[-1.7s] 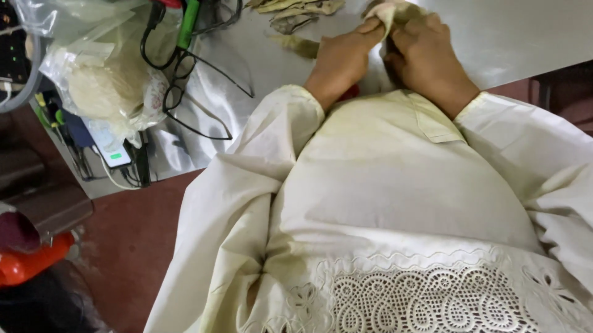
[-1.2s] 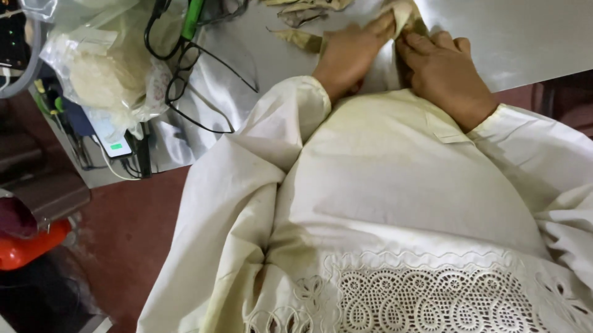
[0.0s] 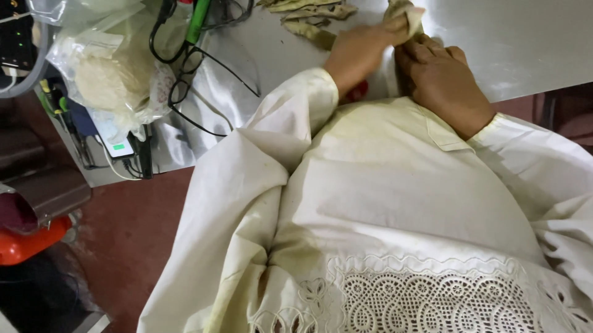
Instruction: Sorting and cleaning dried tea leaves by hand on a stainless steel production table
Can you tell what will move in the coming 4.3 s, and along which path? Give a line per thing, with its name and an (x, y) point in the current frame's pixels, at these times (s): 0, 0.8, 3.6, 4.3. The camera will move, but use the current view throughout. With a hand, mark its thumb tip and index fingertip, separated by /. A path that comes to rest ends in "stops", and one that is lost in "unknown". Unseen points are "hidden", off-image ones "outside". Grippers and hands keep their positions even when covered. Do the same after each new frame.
red, pink and cream cloth: (408, 20) (418, 0) (324, 84) (326, 83)
dried olive-green leaf: (402, 33) (419, 28) hidden hidden
left hand: (370, 45)/(416, 22) (399, 30)/(425, 8) (319, 64)/(328, 51) (322, 64)/(327, 54)
right hand: (413, 87)/(399, 58) (418, 82)/(402, 51) outside outside

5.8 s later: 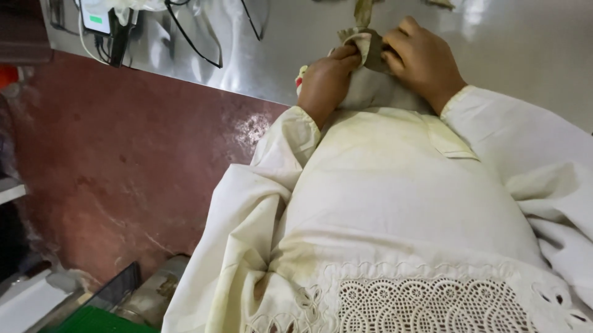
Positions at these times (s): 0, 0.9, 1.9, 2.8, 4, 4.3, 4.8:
red, pink and cream cloth: (357, 44) (358, 55) (392, 51) (369, 42) (337, 21) (343, 26) (382, 53)
broad dried green-brown leaf: (376, 54) (380, 68) (369, 45) (390, 63) (363, 67) (370, 53) (381, 67)
left hand: (349, 73)/(361, 61) (352, 80)/(367, 64) (378, 75)/(394, 54) (348, 67)/(374, 51) (327, 52)/(344, 32) (336, 57)/(351, 33) (364, 79)/(385, 66)
right hand: (385, 57)/(389, 47) (394, 83)/(393, 71) (397, 80)/(394, 77) (415, 70)/(407, 53) (392, 81)/(380, 79) (382, 86)/(375, 57) (389, 82)/(390, 65)

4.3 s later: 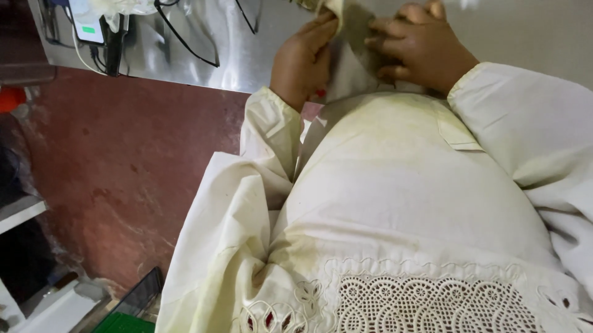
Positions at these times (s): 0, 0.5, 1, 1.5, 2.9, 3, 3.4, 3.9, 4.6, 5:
red, pink and cream cloth: (332, 13) (376, 37) (377, 64) (375, 58) (370, 67) (366, 66) (330, 52) (357, 45) (342, 38) (375, 13)
broad dried green-brown leaf: (363, 39) (376, 51) (375, 31) (376, 27) (373, 23) (375, 19) (361, 15) (379, 19) (392, 29) (399, 47)
left hand: (328, 46)/(341, 20) (360, 66)/(381, 50) (360, 89)/(376, 74) (358, 77)/(376, 59) (363, 75)/(370, 73) (350, 73)/(362, 69) (332, 60)/(337, 57) (363, 54)/(367, 49) (347, 47)/(353, 24) (363, 45)/(373, 27)
right hand: (378, 72)/(369, 43) (386, 67)/(386, 48) (382, 65)/(382, 50) (385, 58)/(382, 38) (381, 74)/(376, 31) (377, 72)/(378, 32) (369, 45)/(386, 30) (391, 65)/(411, 46) (416, 54)/(417, 51) (409, 79)/(410, 57)

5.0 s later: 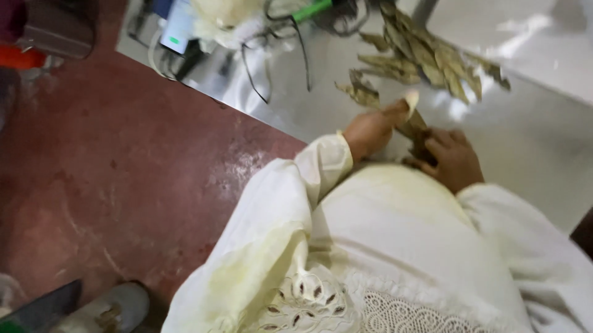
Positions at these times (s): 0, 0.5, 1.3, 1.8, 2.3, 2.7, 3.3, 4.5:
red, pink and cream cloth: (406, 104) (410, 110) (404, 94) (402, 92) (407, 111) (364, 122) (386, 128) (392, 132)
broad dried green-brown leaf: (417, 133) (411, 118) (410, 116) (413, 126) (407, 117) (416, 112) (416, 119) (421, 124)
left hand: (391, 123)/(401, 113) (382, 130)/(410, 113) (383, 123)/(404, 101) (377, 117)/(400, 97) (386, 126)/(408, 108) (371, 109)/(387, 96) (403, 111)/(416, 99) (413, 126)/(413, 119)
right hand: (419, 160)/(424, 143) (414, 141)/(415, 135) (408, 140)/(411, 134) (420, 149)/(419, 133) (414, 147)/(412, 127) (418, 135)/(423, 114) (423, 127)/(427, 111) (433, 129)/(428, 104)

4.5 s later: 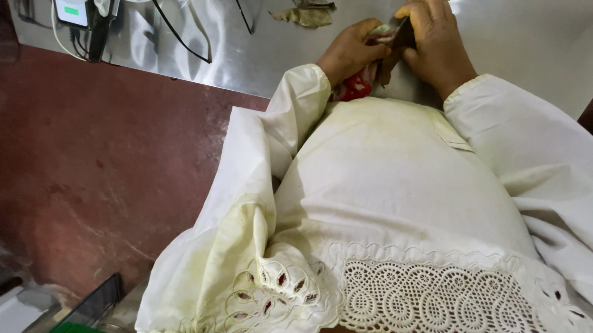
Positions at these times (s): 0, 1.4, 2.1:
red, pink and cream cloth: (365, 65) (358, 59) (375, 43)
broad dried green-brown leaf: (397, 46) (383, 47) (389, 43)
left hand: (388, 51)/(386, 42) (365, 52)/(368, 43) (375, 65)/(372, 56)
right hand: (412, 49)/(400, 18) (386, 57)/(391, 22) (387, 56)/(399, 18)

